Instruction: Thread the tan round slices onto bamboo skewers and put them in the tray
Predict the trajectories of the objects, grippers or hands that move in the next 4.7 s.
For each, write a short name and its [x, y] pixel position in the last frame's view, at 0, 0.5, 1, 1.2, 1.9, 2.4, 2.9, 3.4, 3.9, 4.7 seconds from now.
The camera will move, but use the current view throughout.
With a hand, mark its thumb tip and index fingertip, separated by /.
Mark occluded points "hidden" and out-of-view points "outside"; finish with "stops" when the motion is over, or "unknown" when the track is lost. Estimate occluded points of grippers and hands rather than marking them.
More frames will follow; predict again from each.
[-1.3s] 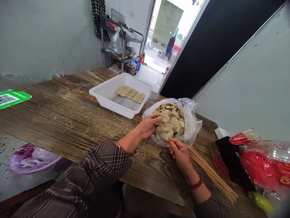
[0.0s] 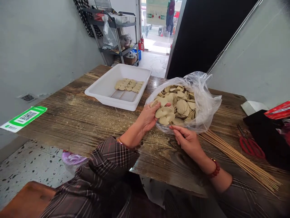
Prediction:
bamboo skewer with tan slices: [166, 116] [168, 118] [175, 115] [195, 105] [191, 106] [190, 107] [188, 107] [188, 108] [171, 119] [171, 119]
tan round slice: hidden hidden hidden hidden hidden hidden [164, 122] [163, 109] [156, 101] [155, 100]
left hand: [163, 102]/[167, 101] [167, 105]/[170, 104] [167, 103]/[169, 104] [163, 101]/[164, 102] [168, 112]/[171, 108] [164, 121]/[164, 116] [163, 123]/[165, 120] [165, 111]/[162, 109] [156, 101]/[154, 98] [155, 99]/[153, 97]
right hand: [174, 131]/[169, 128] [173, 130]/[168, 129] [180, 127]/[176, 129] [197, 120]/[191, 120] [195, 120]/[189, 120] [194, 120]/[188, 121] [192, 121]/[187, 121] [192, 122]/[187, 122] [180, 131]/[176, 133] [179, 131]/[176, 133]

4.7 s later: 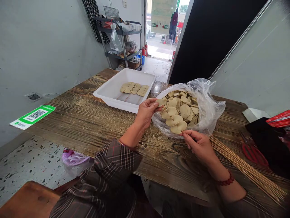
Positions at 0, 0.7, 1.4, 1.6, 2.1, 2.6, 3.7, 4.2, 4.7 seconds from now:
left hand: [160, 103]/[159, 101] [163, 104]/[161, 103] [161, 103]/[159, 103] [161, 103]/[159, 104] [164, 106]/[161, 105] [164, 107]/[160, 106] [165, 104]/[165, 105] [168, 107]/[167, 108] [171, 109]/[174, 108]

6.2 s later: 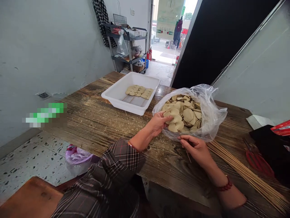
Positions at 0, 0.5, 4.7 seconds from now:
bamboo skewer with tan slices: [174, 119] [181, 114] [148, 93]
tan round slice: [169, 108] [176, 103] [142, 87]
left hand: [176, 117]/[176, 114] [178, 122]/[179, 118] [189, 148]/[188, 148]
right hand: [181, 140]/[178, 139] [187, 138]/[184, 136] [158, 95]/[154, 95]

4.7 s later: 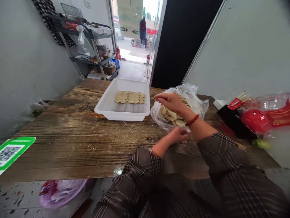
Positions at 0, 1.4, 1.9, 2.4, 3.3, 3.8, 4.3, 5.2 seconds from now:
bamboo skewer: hidden [205, 127] [203, 127] [194, 115] [198, 135] [197, 137] [196, 135] [199, 136]
tan round slice: hidden hidden hidden hidden [176, 119] [177, 117] [174, 117] [177, 111]
left hand: [191, 137]/[190, 137] [188, 131]/[186, 130] [188, 132]/[187, 131] [183, 121]/[181, 120] [180, 119]/[176, 115] [178, 114]/[174, 112] [175, 113]/[170, 113] [177, 111]/[176, 112]
right hand: [158, 100]/[154, 99] [204, 131]/[203, 132] [202, 128]/[199, 128] [189, 110]/[186, 109] [190, 111]/[185, 114] [189, 111]/[183, 114] [188, 112]/[182, 115] [189, 114]/[183, 115]

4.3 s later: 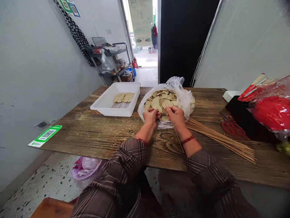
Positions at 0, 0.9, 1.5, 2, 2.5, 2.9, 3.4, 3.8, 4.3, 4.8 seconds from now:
bamboo skewer: [176, 131] [175, 132] [156, 115] stops
tan round slice: [157, 113] [154, 106] [150, 105] [150, 106] [150, 107] [150, 107] [149, 107] [150, 108] [150, 108] [152, 110]
left hand: [158, 109]/[154, 109] [154, 106]/[153, 107] [149, 107]/[147, 106] [148, 108]/[148, 106] [149, 108]/[150, 107] [150, 109]/[151, 108] [149, 108]/[149, 107] [149, 108]/[149, 107] [151, 110]/[152, 108] [154, 111]/[155, 111]
right hand: [166, 107]/[164, 110] [164, 108]/[162, 111] [157, 117]/[154, 116] stops

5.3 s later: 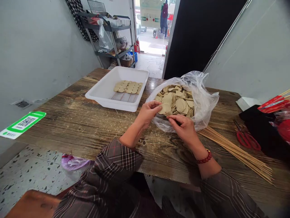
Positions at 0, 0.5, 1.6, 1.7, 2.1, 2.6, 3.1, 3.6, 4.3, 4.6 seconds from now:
bamboo skewer: [168, 117] [167, 116] [168, 116] [168, 116] [168, 117] [168, 117] [182, 137] [184, 143] [181, 139] [184, 139]
tan round slice: [165, 108] [164, 108] [165, 110] [165, 109] [165, 108] [166, 109] [170, 111] [169, 109] [166, 108] [171, 110]
left hand: [165, 107]/[164, 106] [164, 107]/[161, 106] [165, 108]/[162, 108] [164, 107]/[161, 107] [165, 108]/[162, 107] [166, 108]/[163, 107] [171, 112]/[166, 112] [171, 109]/[171, 108] [168, 107]/[167, 108] [171, 109]/[171, 108]

